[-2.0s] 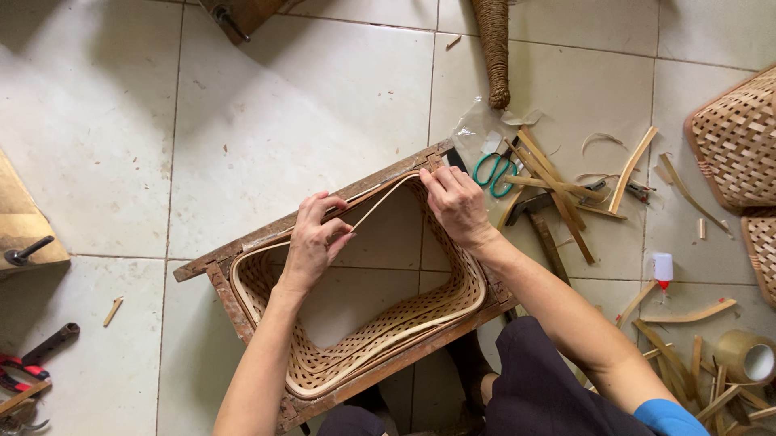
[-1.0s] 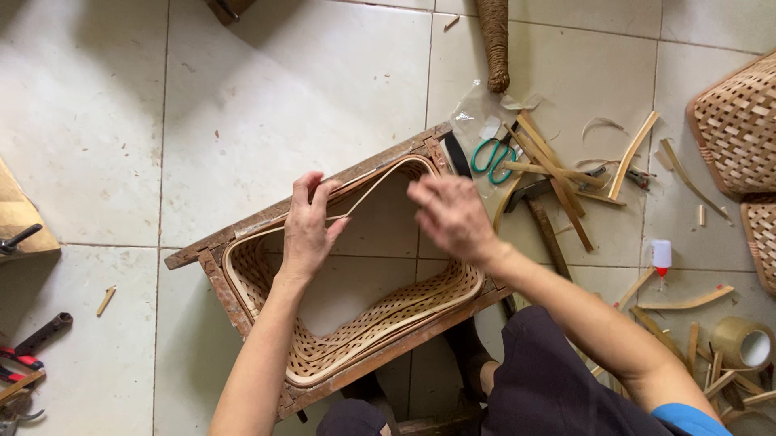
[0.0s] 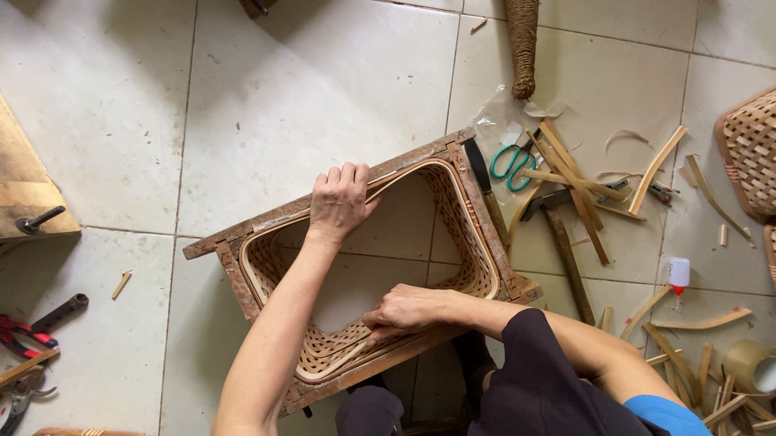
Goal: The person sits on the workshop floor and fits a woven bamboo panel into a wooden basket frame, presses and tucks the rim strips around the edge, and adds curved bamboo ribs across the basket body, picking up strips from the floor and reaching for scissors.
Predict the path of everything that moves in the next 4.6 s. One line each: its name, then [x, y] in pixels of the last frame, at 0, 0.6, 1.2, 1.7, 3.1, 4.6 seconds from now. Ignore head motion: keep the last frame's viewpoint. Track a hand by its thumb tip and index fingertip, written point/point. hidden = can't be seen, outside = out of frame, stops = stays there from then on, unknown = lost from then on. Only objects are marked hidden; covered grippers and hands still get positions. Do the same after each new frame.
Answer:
wooden frame holding a woven basket: [367, 266] [363, 276] [358, 252] [346, 208] [337, 299] [337, 299]
pale bamboo rim hoop: [364, 201] [364, 209] [364, 209] [345, 152] [367, 232] [367, 232]
long brownish bamboo strip: [581, 210] [581, 210] [583, 214] [671, 219] [241, 209] [333, 222]
left hand: [380, 197]/[357, 173] [378, 227]/[334, 177] [343, 353]/[350, 300] [431, 295]/[434, 271] [435, 280]/[436, 272] [430, 261]/[429, 260]
right hand: [371, 346]/[382, 327] [497, 246]/[487, 244] [613, 261]/[618, 253] [737, 200]/[716, 196] [238, 217]/[266, 202] [296, 212]/[296, 203]

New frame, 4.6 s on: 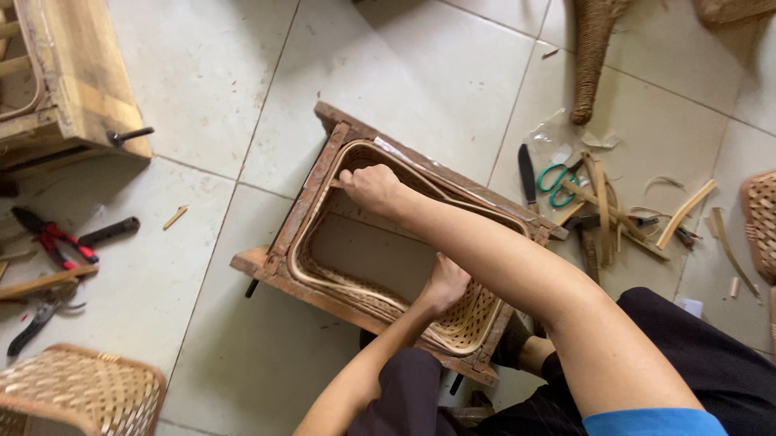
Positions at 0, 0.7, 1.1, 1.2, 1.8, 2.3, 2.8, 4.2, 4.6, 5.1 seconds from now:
long brownish bamboo strip: [394, 200] [417, 214] stops
long pale bamboo strip: [600, 206] [600, 206] [600, 206] [600, 206] [609, 219] [447, 177] [342, 223] [318, 227] [316, 228] [418, 179]
curved bamboo strip: [557, 248] [557, 248] [557, 248] [557, 248] [552, 236] [615, 193] stops
left hand: [465, 258]/[463, 258] [421, 363]/[427, 356] [393, 366]/[394, 355] [400, 364]/[399, 351] [394, 349]/[397, 325] [450, 337]/[453, 295] [447, 315]/[447, 310] [430, 278]/[431, 280] [428, 278]/[431, 280] [387, 316]/[385, 282]
right hand: [355, 187]/[356, 180] [601, 240]/[605, 236] [553, 266]/[552, 267] [528, 292]/[524, 289] [539, 272]/[537, 271] [468, 201]/[457, 189] [343, 240]/[362, 236] [337, 230]/[333, 222] [335, 230]/[331, 222] [450, 357]/[434, 312]

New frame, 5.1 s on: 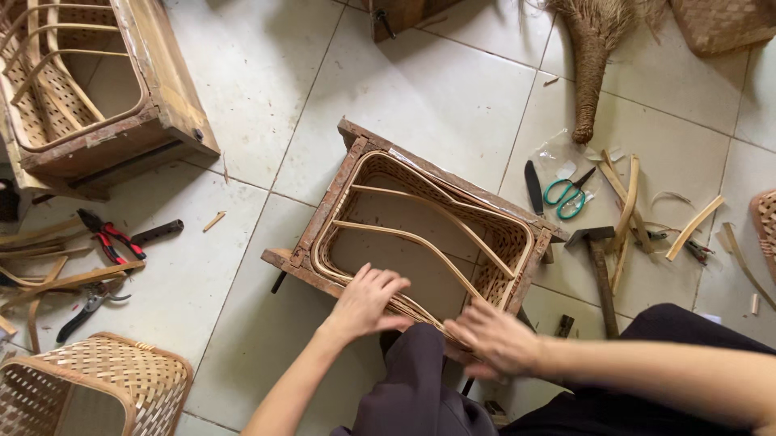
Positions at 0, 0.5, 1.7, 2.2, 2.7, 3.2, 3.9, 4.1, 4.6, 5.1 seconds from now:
wooden frame holding a woven basket: [421, 245] [403, 201] [410, 198] [408, 195] [412, 195] [420, 192] [430, 203] [425, 207] [407, 222] [409, 224]
pale bamboo rim hoop: [453, 201] [430, 146] [438, 137] [437, 137] [436, 135] [440, 130] [431, 143] [430, 144] [436, 154] [452, 158]
hammer with wooden handle: [601, 279] [601, 279] [595, 293] [564, 291] [578, 210] [564, 148] [403, 230] [468, 192] [607, 301] [631, 285]
left hand: [405, 315]/[403, 282] [384, 282]/[394, 242] [425, 289]/[426, 246] [428, 289]/[427, 248] [431, 288]/[430, 247] [440, 284]/[439, 242] [447, 280]/[442, 251] [448, 293]/[438, 263] [444, 308]/[444, 269] [456, 291]/[445, 282]
right hand: [466, 359]/[450, 314] [476, 285]/[450, 256] [567, 281]/[566, 279] [533, 291]/[542, 276] [540, 217]/[543, 208] [532, 157]/[538, 155] [388, 255]/[385, 245] [446, 233]/[441, 216] [573, 317]/[591, 305] [604, 233]/[631, 223]

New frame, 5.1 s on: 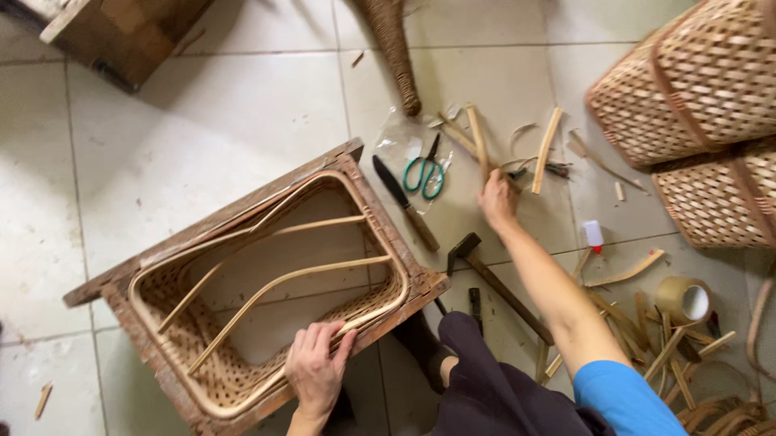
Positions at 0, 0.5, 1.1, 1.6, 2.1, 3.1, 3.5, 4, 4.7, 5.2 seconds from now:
pale bamboo rim hoop: [255, 229] [251, 224] [249, 226] [255, 205] [257, 196] [248, 204] [245, 202] stops
curved bamboo strip: [481, 148] [505, 125] [348, 259] [353, 239] [356, 244] [343, 240] stops
tan bamboo strip: [467, 145] [467, 145] [467, 145] [467, 145] [467, 145] [467, 145] [467, 145] [467, 145] [475, 122] [312, 261]
left hand: [353, 331]/[339, 326] [359, 354]/[342, 318] [360, 350]/[346, 321] [308, 227]/[289, 207] [285, 189]/[275, 181] [264, 211]/[252, 197] [260, 206]/[251, 198] [249, 208]/[242, 206] [250, 210]/[242, 208] [254, 205]/[246, 203]
right hand: [474, 185]/[493, 167] [534, 101]/[538, 98] [312, 177]/[314, 192] [312, 176]/[316, 179] [313, 175]/[326, 182] [273, 203]/[248, 169] [272, 200]/[253, 169] [270, 196]/[256, 172] [448, 108]/[439, 85] [278, 176]/[276, 185]

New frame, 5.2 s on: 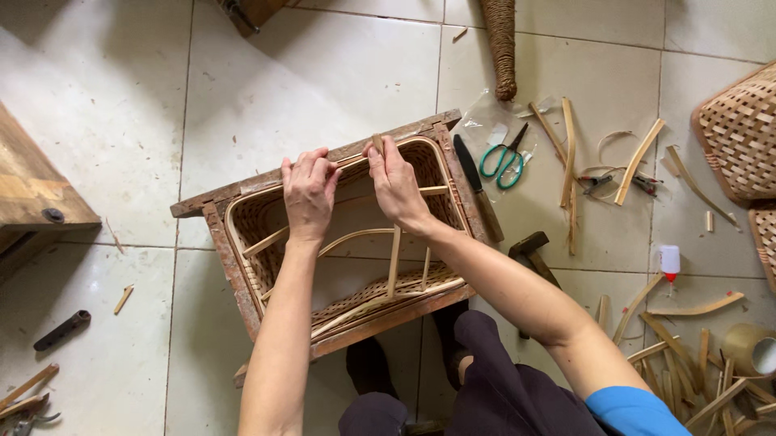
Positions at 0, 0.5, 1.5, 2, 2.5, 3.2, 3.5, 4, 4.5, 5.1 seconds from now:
pale bamboo rim hoop: [327, 168] [326, 169] [327, 168] [331, 170] [328, 201] [334, 189] [332, 189] [331, 189] [332, 194] [330, 199]
flat yellow bamboo strip: [570, 151] [570, 151] [570, 151] [570, 151] [573, 152] [635, 120] [482, 228] [383, 256] [537, 218] [591, 255]
left hand: [337, 170]/[331, 167] [338, 167]/[334, 164] [365, 330]/[351, 297] [355, 348]/[351, 312] [371, 372]/[361, 337] [390, 358]/[378, 328] [397, 352]/[370, 319] [392, 357]/[378, 334] [381, 351]/[375, 334] [365, 353]/[364, 334]
right hand: [373, 145]/[367, 154] [362, 166]/[363, 175] [387, 322]/[367, 295] [386, 327]/[366, 311] [547, 167]/[572, 149] [677, 86]/[668, 86] [482, 139]/[466, 138] [350, 190]/[347, 198] [490, 153]/[489, 160] [495, 237]/[501, 221]

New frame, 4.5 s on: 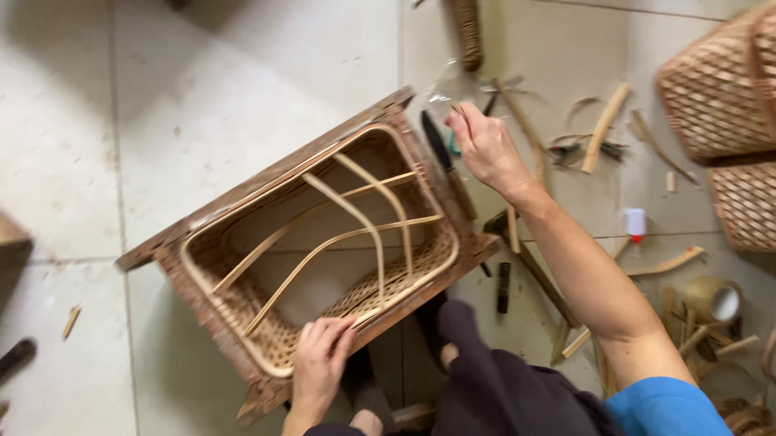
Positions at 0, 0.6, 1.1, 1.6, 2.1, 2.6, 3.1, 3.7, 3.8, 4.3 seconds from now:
flat yellow bamboo strip: [503, 188] [558, 220] [558, 220] [558, 220] [558, 220] [558, 220] [558, 220] [558, 220] [558, 220] hidden
black-bladed knife with wooden handle: [449, 167] [449, 167] [494, 160] [449, 277] [446, 272] [450, 289] [447, 304] [446, 302] [446, 302] [528, 190]
left hand: [358, 338]/[351, 321] [342, 341]/[340, 322] [347, 332]/[341, 318] [350, 322]/[346, 312] [353, 322]/[349, 311] [354, 319]/[349, 308] [354, 315]/[352, 305] [352, 317]/[351, 308] [352, 319]/[350, 310] [375, 334]/[353, 314]
right hand: [453, 123]/[452, 131] [465, 211]/[470, 193] [470, 147]/[468, 145] [390, 316]/[370, 290] [384, 316]/[368, 296] [391, 314]/[371, 297] [399, 320]/[371, 302] [397, 321]/[367, 304] [393, 324]/[362, 307] [502, 169]/[502, 160]

